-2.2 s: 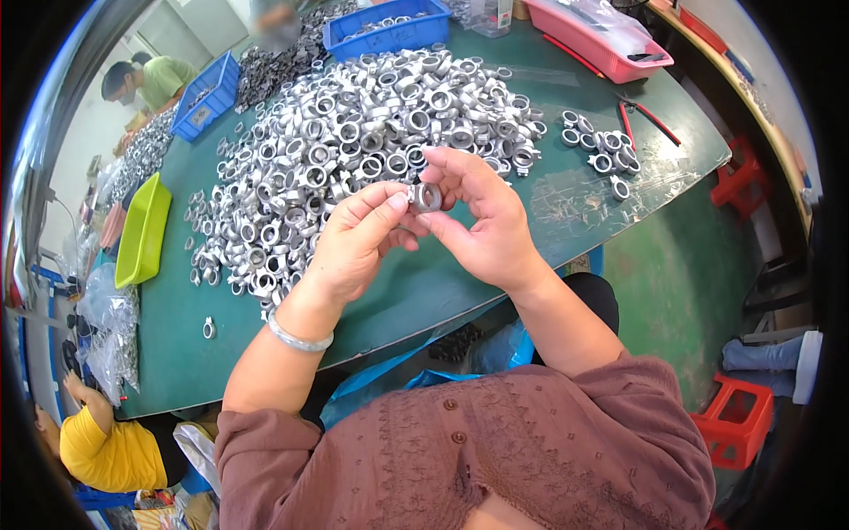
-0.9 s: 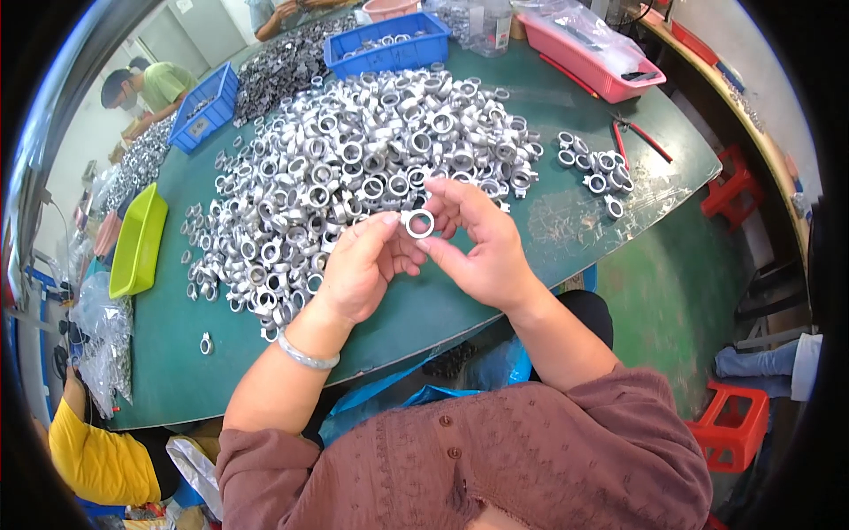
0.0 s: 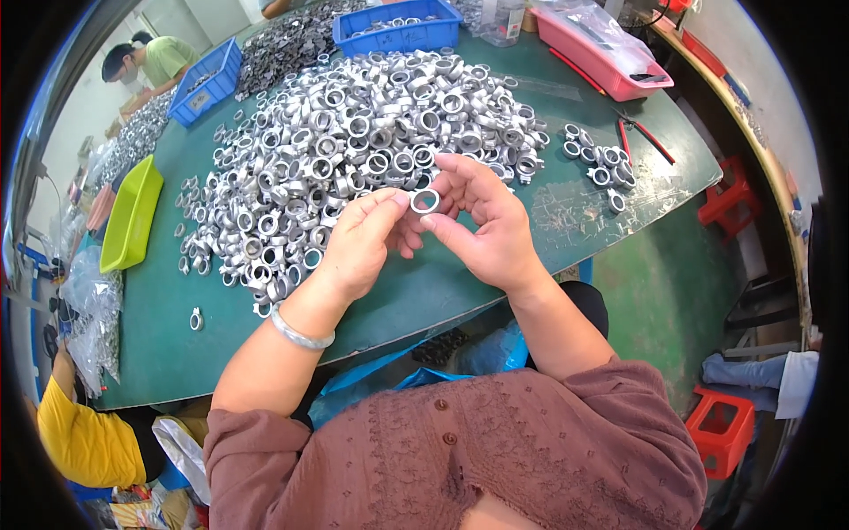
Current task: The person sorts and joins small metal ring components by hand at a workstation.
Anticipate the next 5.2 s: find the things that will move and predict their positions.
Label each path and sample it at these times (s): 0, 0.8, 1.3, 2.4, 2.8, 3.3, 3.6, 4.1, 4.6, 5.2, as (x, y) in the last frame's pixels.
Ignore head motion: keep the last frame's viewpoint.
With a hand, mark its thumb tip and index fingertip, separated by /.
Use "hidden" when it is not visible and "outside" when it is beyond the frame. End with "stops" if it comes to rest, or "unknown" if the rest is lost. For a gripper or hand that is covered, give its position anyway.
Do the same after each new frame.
silver metal ring clamp: (424, 201) (418, 223) (469, 233) (469, 240) (467, 239) (461, 239) (466, 248) (455, 250) (450, 236) (453, 239)
silver metal ring clamp: (572, 148) (572, 148) (572, 148) (567, 164) (568, 165) (550, 195) (550, 208) (550, 208) hidden hidden
left hand: (400, 194)/(421, 211) (404, 199)/(426, 211) (468, 205)/(485, 218) (474, 230)/(485, 227) (478, 241)/(484, 221) (476, 242)/(482, 232) (476, 239)/(482, 236) (470, 240)/(484, 231) (450, 195)/(477, 214) (452, 200)/(476, 210)
right hand: (430, 219)/(438, 160) (486, 187)/(493, 154) (578, 158)/(568, 128) (567, 170)/(565, 154) (566, 172)/(565, 153) (553, 199)/(546, 176) (543, 179)/(538, 164) (510, 150)/(503, 147) (491, 181)/(481, 173) (496, 198)/(471, 172)

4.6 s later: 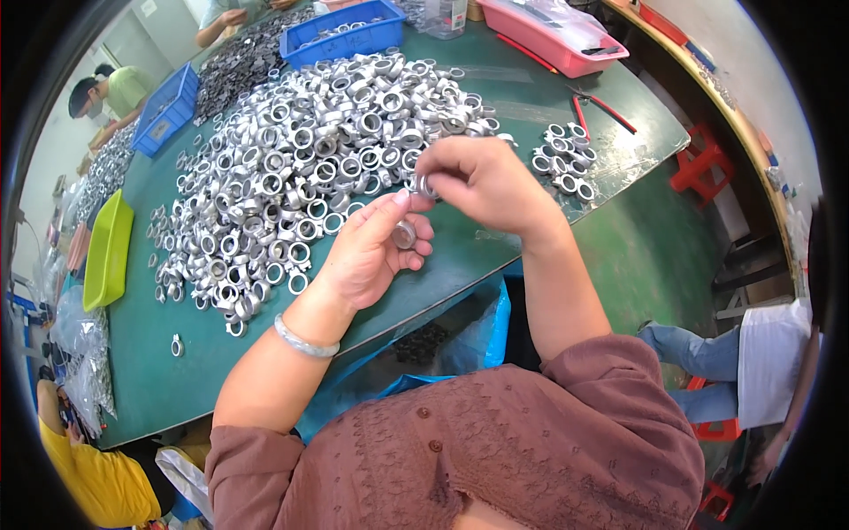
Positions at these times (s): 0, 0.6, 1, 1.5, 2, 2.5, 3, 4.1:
silver metal ring clamp: (403, 235) (406, 238) (405, 237) (407, 237) (414, 227) (421, 219) (420, 214) (412, 216)
silver metal ring clamp: (427, 187) (422, 195) (421, 194) (419, 200) (426, 198) (429, 194) (440, 186) (444, 182)
left hand: (398, 194)/(428, 209) (400, 199)/(426, 206) (400, 201)/(425, 204) (398, 200)/(425, 205) (379, 185)/(434, 197) (399, 195)/(434, 189) (408, 201)/(431, 189) (384, 187)/(427, 191)
right hand: (437, 175)/(427, 168) (443, 191)/(416, 169) (441, 190)/(415, 166) (439, 202)/(414, 173) (442, 200)/(421, 173) (450, 192)/(424, 179) (456, 187)/(432, 178) (464, 185)/(438, 172)

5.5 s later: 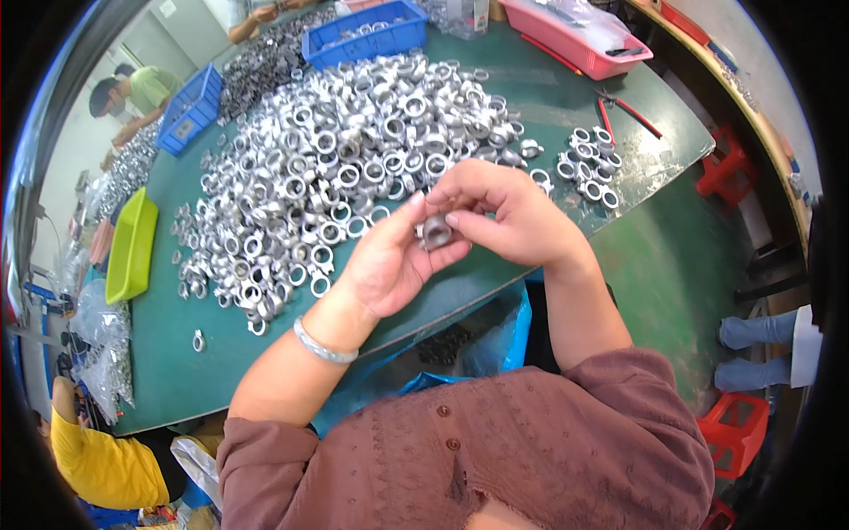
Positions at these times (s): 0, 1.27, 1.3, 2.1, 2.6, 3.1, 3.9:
silver metal ring clamp: hidden (540, 194) (540, 194) (471, 226) (422, 249) (405, 235) (390, 223)
silver metal ring clamp: (540, 179) (540, 179) (540, 179) (524, 186) (447, 218) (421, 210) (416, 206)
left hand: (419, 196)/(454, 197) (415, 28)/(413, 24) (446, 53)/(443, 44) (525, 200)/(518, 180) (446, 225)/(456, 211) (415, 243)/(427, 207) (407, 232)/(405, 208)
right hand: (456, 217)/(438, 200) (584, 145)/(574, 135) (583, 147)/(574, 137) (569, 153)/(562, 135) (471, 207)/(451, 183) (435, 215)/(423, 207) (432, 203)/(419, 200)

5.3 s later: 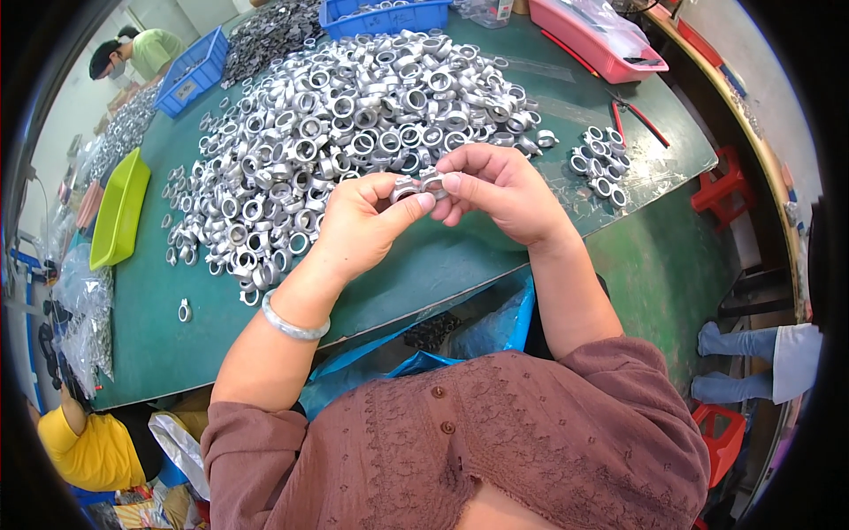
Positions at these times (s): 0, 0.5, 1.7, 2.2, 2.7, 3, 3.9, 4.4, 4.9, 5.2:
silver metal ring clamp: (435, 184) (434, 189) (441, 190) (435, 179) (444, 171) (448, 164) (451, 163) (439, 170) (444, 172) (447, 181)
left hand: (421, 204)/(425, 198) (419, 198)/(425, 175) (393, 196)/(431, 168) (430, 200)/(429, 174) (368, 147)/(421, 168) (357, 140)/(420, 159) (361, 145)/(421, 158) (383, 167)/(414, 157) stops
right hand: (449, 179)/(437, 177) (451, 196)/(440, 187) (460, 207)/(453, 197) (453, 177)/(442, 173) (465, 156)/(449, 161) (470, 146)/(452, 156) (473, 145)/(455, 143) (450, 177)/(450, 125) (457, 187)/(445, 136) (460, 194)/(439, 155)

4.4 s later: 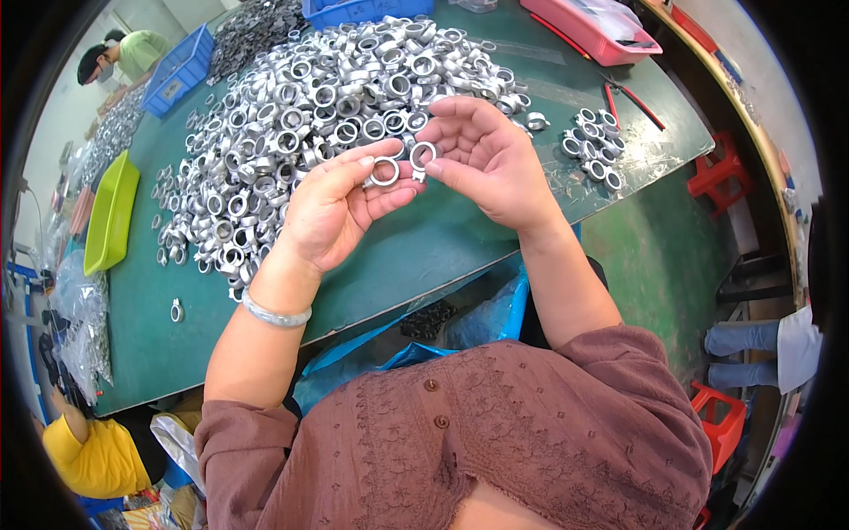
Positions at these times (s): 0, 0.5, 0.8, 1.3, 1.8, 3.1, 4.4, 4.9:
silver metal ring clamp: (383, 171) (383, 172) (385, 173) (391, 172) (373, 195) (388, 176) (405, 175) (394, 157)
silver metal ring clamp: (423, 156) (429, 158) (433, 167) (444, 148) (444, 149) (438, 155) (440, 155) (446, 153)
left hand: (365, 155)/(398, 144) (365, 159)/(398, 143) (368, 160)/(400, 143) (377, 159)/(402, 145) (369, 149)/(400, 169) (356, 142)/(405, 158) (393, 163)/(411, 157) (382, 158)/(397, 137)
right hand: (435, 163)/(433, 109) (443, 173)/(428, 121) (447, 180)/(423, 141) (463, 152)/(429, 129) (466, 148)/(427, 130) (459, 156)/(426, 138) (454, 155)/(426, 139) (462, 154)/(435, 136)

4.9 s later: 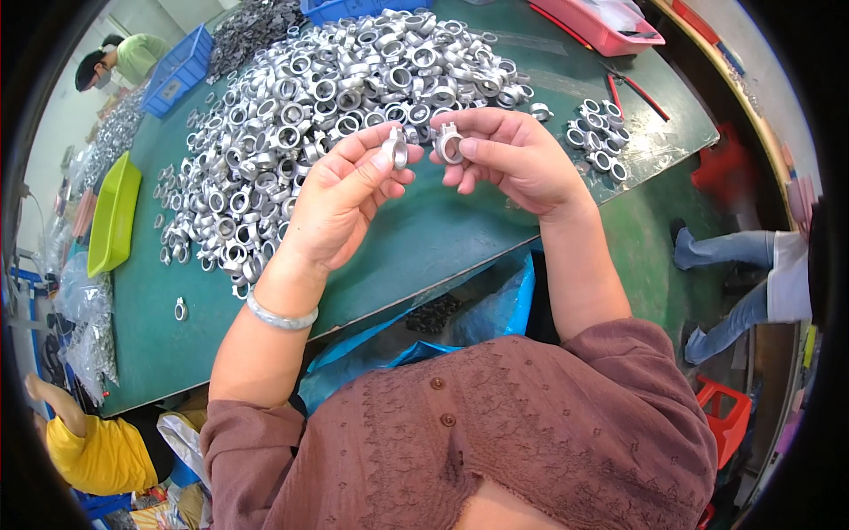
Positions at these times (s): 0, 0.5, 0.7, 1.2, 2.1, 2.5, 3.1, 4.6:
silver metal ring clamp: (397, 150) (384, 144) (381, 141) (394, 155) (393, 155) (397, 155) (406, 157) (399, 157)
silver metal ring clamp: (450, 144) (442, 306) hidden hidden hidden hidden hidden hidden
left hand: (384, 150)/(399, 129) (363, 141)/(390, 127) (356, 136)/(389, 128) (364, 140)/(406, 137) (371, 150)/(402, 128) (379, 155)/(400, 122) (387, 161)/(407, 123) (383, 155)/(403, 123)
right hand: (466, 145)/(438, 127) (456, 315)/(434, 304) (452, 312)/(430, 297) (453, 178)/(418, 147) (448, 181)/(423, 161) (452, 167)/(434, 146) (455, 162)/(429, 136) (449, 170)/(435, 148)

